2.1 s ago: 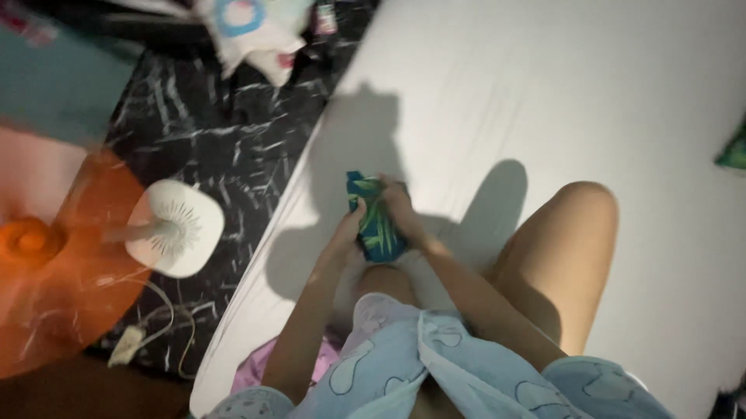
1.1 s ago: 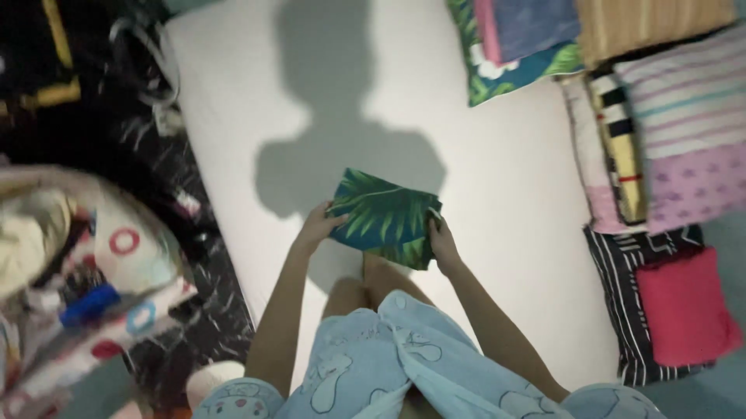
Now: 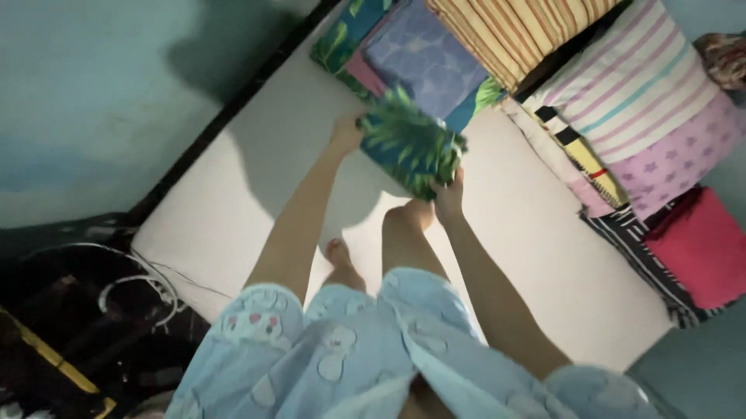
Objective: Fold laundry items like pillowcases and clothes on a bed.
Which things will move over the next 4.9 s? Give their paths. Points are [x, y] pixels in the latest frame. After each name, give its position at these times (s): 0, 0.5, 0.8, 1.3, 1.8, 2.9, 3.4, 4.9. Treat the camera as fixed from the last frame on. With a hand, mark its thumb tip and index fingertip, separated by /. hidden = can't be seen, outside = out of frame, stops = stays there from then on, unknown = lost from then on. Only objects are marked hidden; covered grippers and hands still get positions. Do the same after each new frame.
folded green leaf-print pillowcase: [411, 142] [421, 64] [421, 64] [421, 64] hidden hidden hidden hidden
lilac sheet: outside outside outside outside outside outside [445, 399] outside
left hand: [361, 124]/[369, 106] [394, 55]/[383, 22] [387, 128]/[379, 109] [392, 226]/[369, 227] [483, 348]/[473, 362] outside outside outside
right hand: [429, 181]/[446, 160] [432, 124]/[455, 118] [428, 154]/[428, 148] [397, 165]/[389, 158] [443, 312]/[430, 308] outside [454, 394]/[445, 386] outside

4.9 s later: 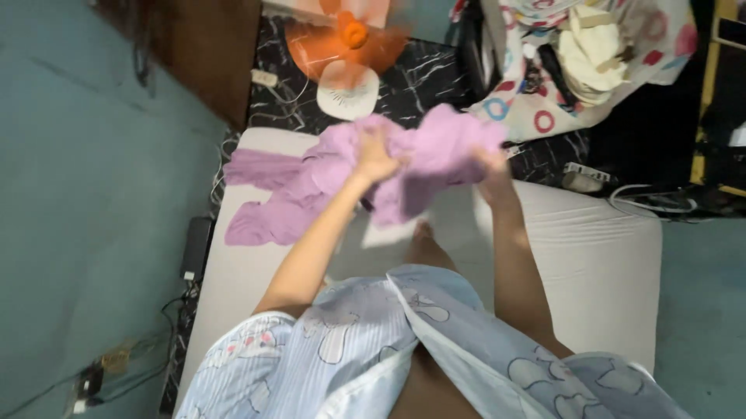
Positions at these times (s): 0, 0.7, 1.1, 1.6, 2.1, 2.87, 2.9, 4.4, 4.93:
lilac sheet: [379, 172] [399, 165] [423, 172] [445, 168] [441, 179] [415, 171] [416, 167] [388, 144] [414, 164]
left hand: [403, 154]/[382, 124] [375, 159]/[362, 152] [447, 186]/[438, 179] [391, 133]/[390, 136] [465, 140]/[461, 136] [384, 166]/[371, 173] [381, 168]/[367, 175] [322, 115]/[321, 126] [427, 193]/[429, 187]
right hand: [474, 149]/[472, 137] [500, 126]/[483, 140] [504, 154]/[504, 156] [538, 131]/[541, 128] [465, 135]/[466, 134] [455, 101]/[454, 104] [459, 94]/[457, 97] [458, 71]/[460, 79] [518, 105]/[485, 103]

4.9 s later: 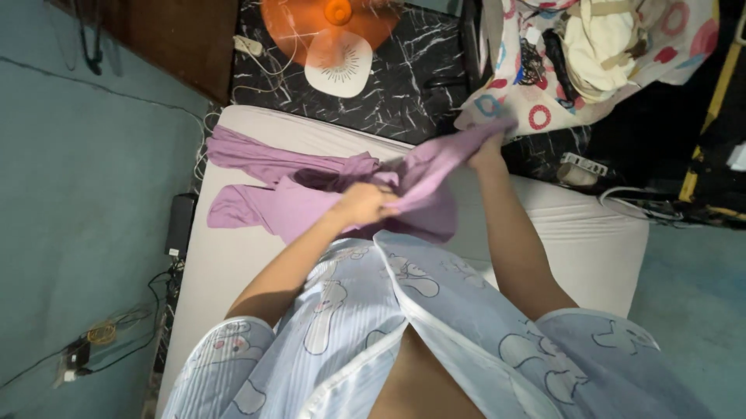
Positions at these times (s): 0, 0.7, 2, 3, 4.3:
lilac sheet: [379, 186] [394, 184] [405, 181] [377, 173] [389, 182]
left hand: [393, 214]/[396, 208] [413, 107]/[399, 98] [386, 143]/[382, 130] [335, 78]/[340, 66] [419, 131]/[430, 128]
right hand: [503, 115]/[470, 109] [446, 122]/[433, 124] [507, 128]/[500, 124] [449, 178]/[463, 153] [431, 164]/[466, 112]

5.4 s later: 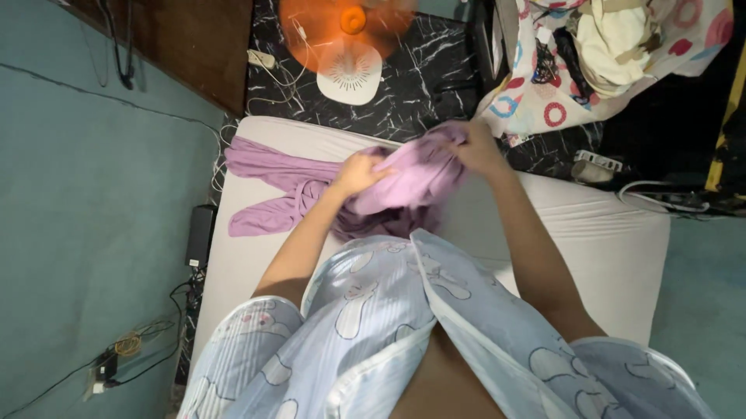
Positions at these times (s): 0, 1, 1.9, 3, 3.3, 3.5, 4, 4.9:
lilac sheet: [390, 186] [397, 181] [406, 178] [384, 175] [380, 171] [357, 178] [359, 192] [376, 194]
left hand: [388, 176]/[382, 169] [375, 159]/[392, 137] [346, 153]/[346, 138] [290, 147]/[287, 146] [273, 113]/[279, 116] [245, 93]/[253, 96] [367, 118]/[371, 119] [407, 147]/[414, 134]
right hand: [440, 145]/[433, 131] [430, 142]/[430, 123] [540, 104]/[533, 102] [513, 106]/[520, 109] [505, 111]/[515, 117] [444, 185]/[453, 170] [452, 154]/[448, 150] [409, 141]/[406, 129]

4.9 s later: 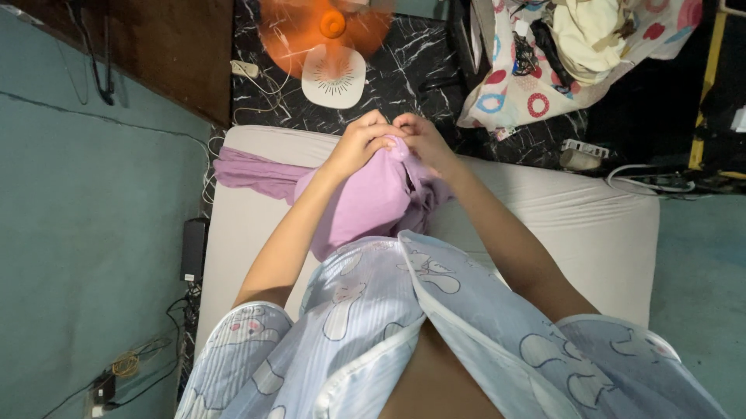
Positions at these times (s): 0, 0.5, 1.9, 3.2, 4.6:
lilac sheet: [367, 196] [370, 194] [347, 182] [370, 177] [391, 199]
left hand: [394, 146]/[401, 133] [385, 137]/[385, 122] [190, 92]/[192, 95] [308, 91]/[303, 94] [398, 157]/[395, 140]
right hand: [397, 140]/[393, 129] [406, 141]/[405, 138] [505, 174]/[506, 160] [472, 169]/[473, 165] [413, 153]/[416, 144]

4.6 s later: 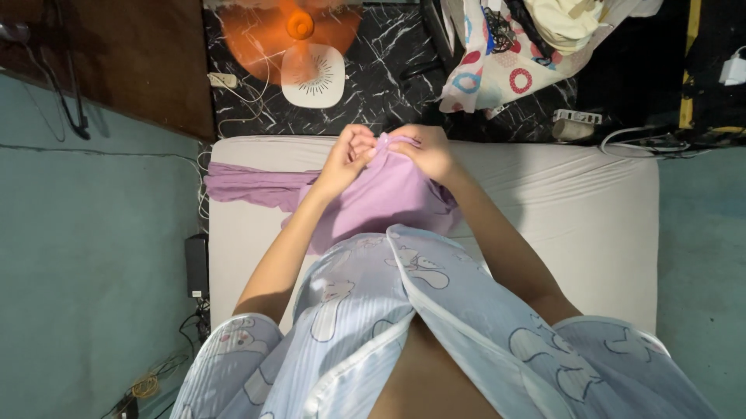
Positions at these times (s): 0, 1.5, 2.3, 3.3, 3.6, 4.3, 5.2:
lilac sheet: [375, 196] [442, 196] [378, 188] [398, 191] [405, 187] [376, 168] [368, 174]
left hand: [377, 152]/[372, 135] [351, 221]/[348, 201] [383, 162]/[367, 149] [393, 207]/[379, 194] [369, 208]/[366, 189] [325, 180]/[335, 172] [299, 159]/[301, 155]
right hand: [391, 146]/[394, 136] [631, 88]/[625, 90] [400, 130]/[394, 118] [442, 166]/[420, 150] [466, 135]/[454, 117] [487, 98]/[484, 83] [488, 122]/[481, 106]

